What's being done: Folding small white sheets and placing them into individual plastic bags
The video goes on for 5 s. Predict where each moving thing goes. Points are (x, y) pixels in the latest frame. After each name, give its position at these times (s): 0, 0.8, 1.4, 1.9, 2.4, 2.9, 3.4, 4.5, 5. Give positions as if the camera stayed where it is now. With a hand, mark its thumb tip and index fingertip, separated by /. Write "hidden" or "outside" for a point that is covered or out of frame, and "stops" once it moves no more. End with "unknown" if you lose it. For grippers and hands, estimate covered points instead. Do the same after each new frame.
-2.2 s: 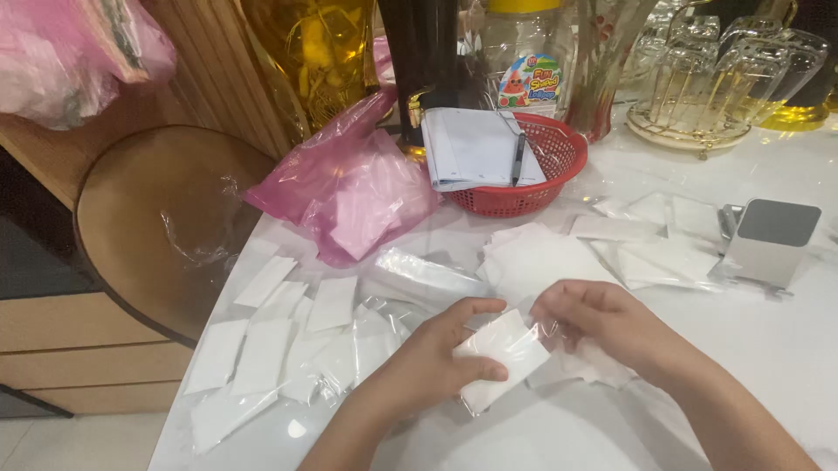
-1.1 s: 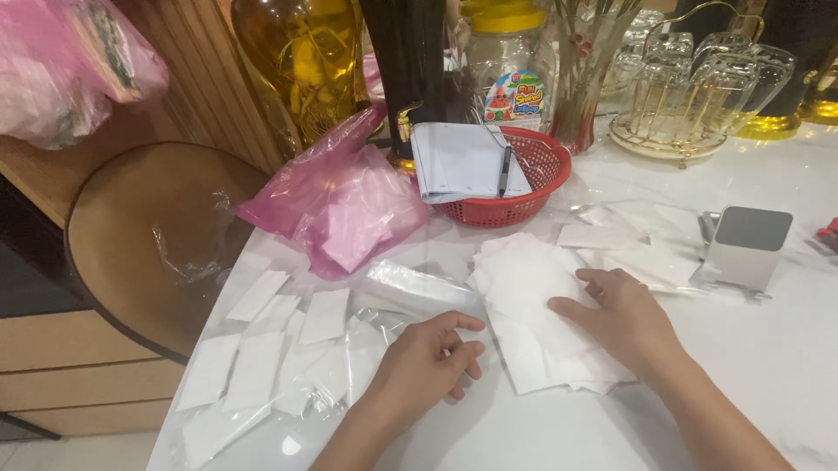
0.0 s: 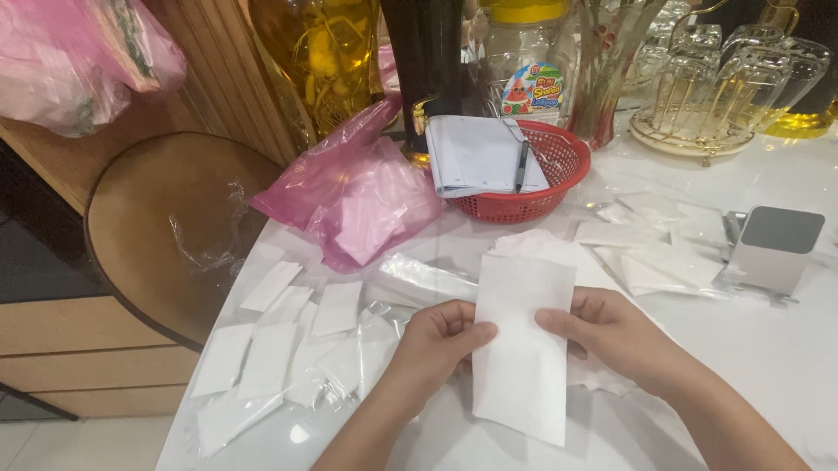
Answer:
small white sheet: (522, 345) (520, 359) (519, 332) (512, 331) (528, 343) (573, 295) (547, 347) (603, 285) (571, 297)
small clear plastic bag: hidden hidden hidden hidden hidden (444, 290) (465, 323) (457, 343) (462, 348)
left hand: (493, 326)/(495, 325) (502, 325)/(488, 284) (503, 334)/(511, 323) (496, 336)/(494, 317) (501, 332)/(501, 340) (473, 329)/(479, 326) (490, 328)/(462, 330) (487, 322)/(491, 322) (494, 336)/(498, 326)
right hand: (539, 315)/(526, 326) (563, 314)/(533, 322) (542, 312)/(524, 311) (538, 324)/(519, 312) (522, 343)/(532, 333) (570, 286)/(560, 289) (540, 342)/(523, 347) (594, 269)/(584, 281) (571, 284)/(571, 292)

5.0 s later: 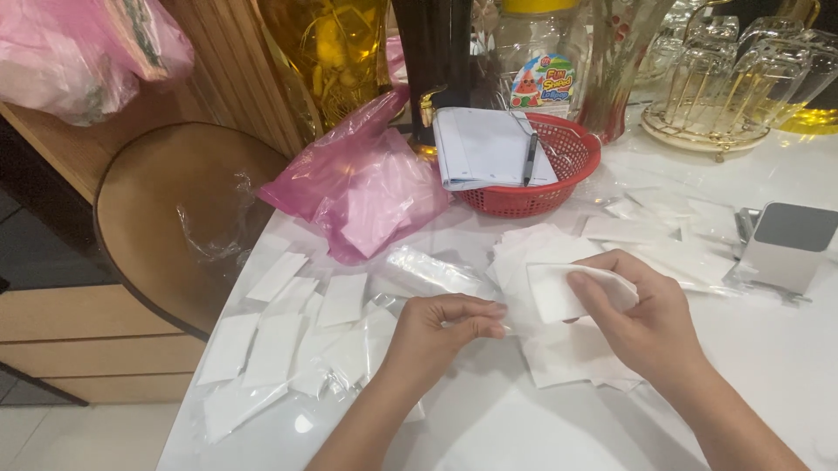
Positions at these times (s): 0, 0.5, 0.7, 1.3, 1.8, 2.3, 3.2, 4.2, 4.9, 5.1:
small white sheet: (576, 290) (561, 304) (560, 308) (556, 315) (551, 324) (549, 329) (544, 357) (483, 402) (663, 240) (663, 240)
small clear plastic bag: (465, 340) (469, 346) (470, 349) (472, 352) (475, 355) (476, 357) (480, 400) (483, 402) (666, 242) (666, 242)
left hand: (498, 329)/(502, 319) (507, 321)/(513, 322) (504, 316)/(516, 323) (506, 318)/(519, 315) (501, 314)/(516, 311) (505, 323)/(515, 324) (522, 380)/(525, 388) (532, 400)/(522, 308) (506, 345)/(503, 321) (502, 346)/(503, 326)
right hand: (577, 277)/(577, 286) (535, 310)/(533, 303) (538, 312)/(533, 302) (524, 318)/(536, 324) (526, 329)/(531, 331) (524, 330)/(520, 336) (546, 337)/(593, 347) (524, 379)/(522, 388) (689, 237)/(756, 222) (618, 261)/(624, 248)

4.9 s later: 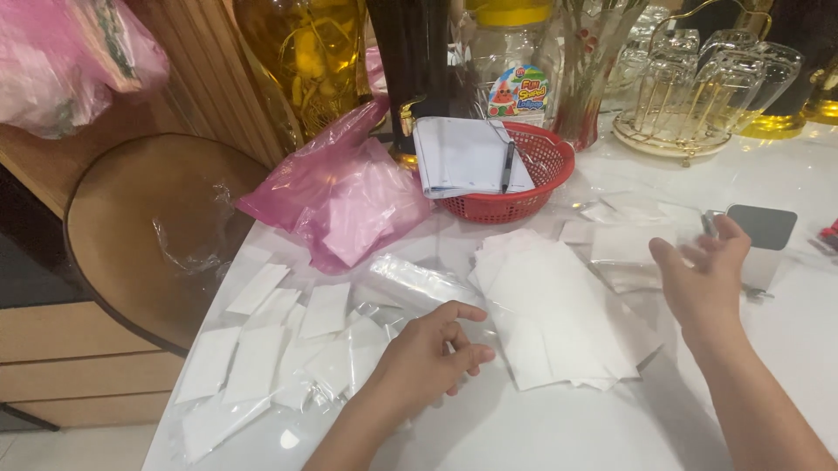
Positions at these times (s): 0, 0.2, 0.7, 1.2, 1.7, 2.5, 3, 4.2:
small white sheet: (576, 309) (576, 309) (578, 306) (497, 353) (508, 365) (499, 335) (497, 313) (504, 331)
left hand: (489, 349)/(486, 326) (485, 351)/(486, 331) (486, 352)/(485, 334) (481, 315)/(482, 315) (459, 327)/(479, 328) (468, 309)/(485, 314) (483, 329)/(481, 301) (486, 329)/(474, 291)
right hand: (659, 239)/(719, 223) (594, 264)/(600, 251) (597, 279)/(599, 280) (513, 317)/(496, 304) (549, 312)/(513, 316) (522, 323)/(504, 297) (522, 327)/(507, 300) (518, 312)/(512, 289)

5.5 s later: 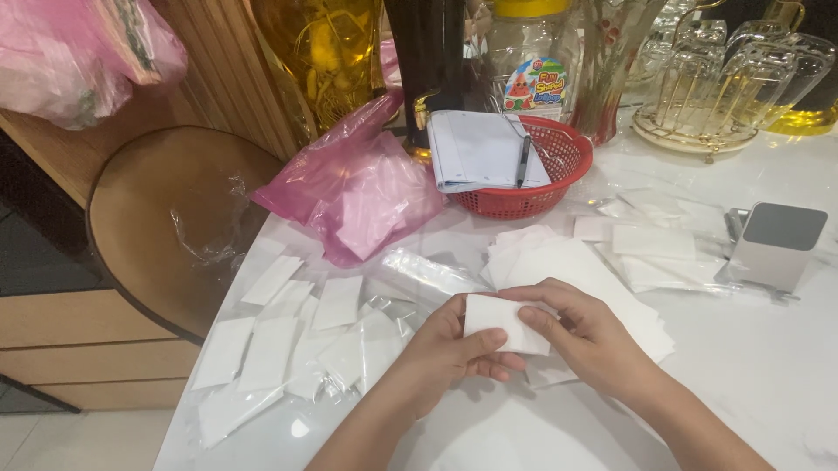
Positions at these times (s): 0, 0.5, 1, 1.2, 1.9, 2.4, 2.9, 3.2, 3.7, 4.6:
small white sheet: (507, 323) (507, 324) (556, 297) (598, 275) (570, 297) (530, 344) (596, 285) (570, 299) (564, 298) (550, 322)
small clear plastic bag: hidden hidden hidden (471, 296) (464, 307) (468, 352) (462, 338) (465, 342) (468, 346) (474, 362)
left hand: (504, 332)/(505, 306) (492, 311)/(496, 312) (505, 325)/(496, 297) (498, 337)/(491, 349) (503, 342)/(488, 341) (504, 328)/(503, 296) (497, 330)/(500, 327) (501, 335)/(503, 329) (506, 340)/(507, 332) (501, 330)/(512, 327)
right hand: (524, 310)/(498, 296) (521, 316)/(512, 275) (556, 286)/(543, 277) (601, 257)/(593, 258) (564, 285)/(547, 281) (522, 342)/(503, 339) (588, 270)/(585, 281) (562, 285)/(561, 295) (556, 299)/(546, 285) (517, 327)/(515, 337)

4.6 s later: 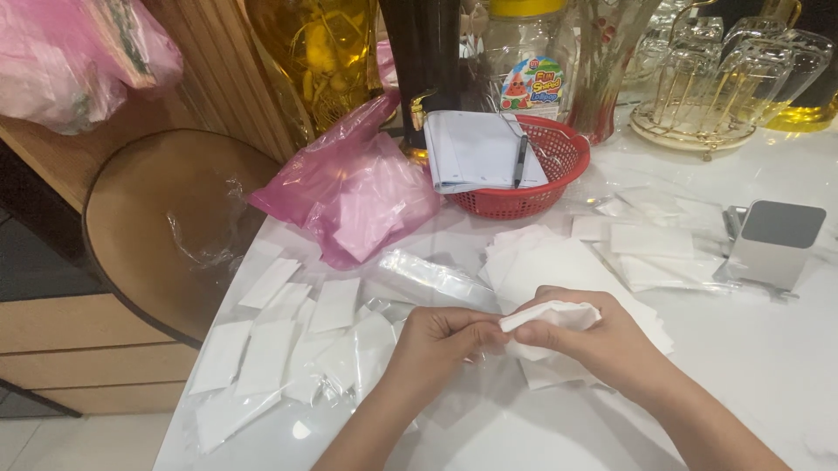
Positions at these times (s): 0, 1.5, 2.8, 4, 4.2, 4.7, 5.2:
small white sheet: (547, 323) (535, 348) (486, 374) (651, 235) stops
small clear plastic bag: (471, 364) (479, 403) (491, 370) (653, 236) stops
small white sheet: (570, 272) (570, 272) (570, 272) (572, 303) (515, 312) (516, 345) (527, 361)
left hand: (499, 331)/(510, 328) (504, 378)/(510, 384) (499, 385)/(499, 309) (515, 352)/(512, 329) (505, 317)/(503, 296) (493, 322)/(500, 310) (475, 293)/(503, 298)
right hand: (514, 328)/(513, 338) (542, 338)/(549, 351) (527, 320)/(510, 333) (569, 276)/(567, 269) (532, 299)/(537, 297) (530, 314)/(527, 334) (559, 313)/(527, 320)

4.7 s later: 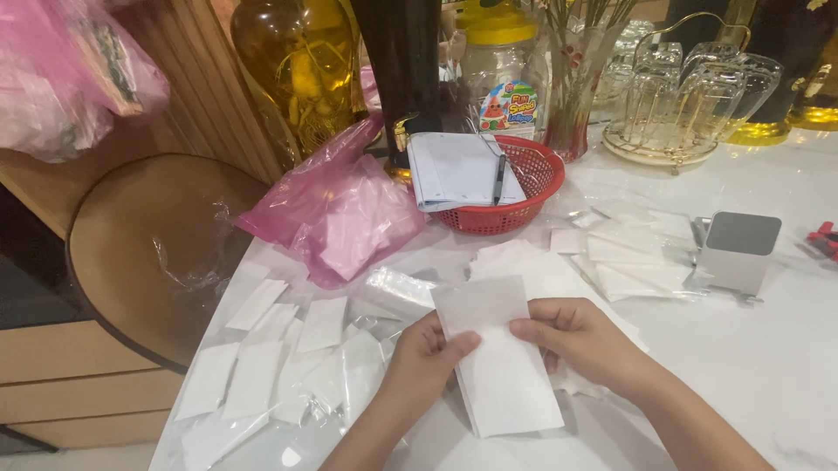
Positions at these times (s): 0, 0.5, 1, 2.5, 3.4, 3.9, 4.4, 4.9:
small white sheet: (498, 356) (509, 371) (503, 362) (501, 332) (535, 322) (543, 345) (516, 358) (566, 304)
small clear plastic bag: hidden hidden hidden hidden (442, 302) (460, 328) (459, 368) (448, 359)
left hand: (476, 335)/(483, 323) (457, 307)/(485, 311) (483, 337)/(492, 324) (478, 336)/(482, 332) (468, 344)/(471, 345) (449, 314)/(456, 326) (490, 334)/(498, 320) (481, 342)/(481, 344)
right hand: (512, 326)/(510, 346) (539, 324)/(510, 332) (530, 311)/(508, 319) (519, 325)/(511, 325) (539, 313)/(526, 315) (540, 342)/(520, 348) (514, 345)/(497, 350) (563, 285)/(552, 316)

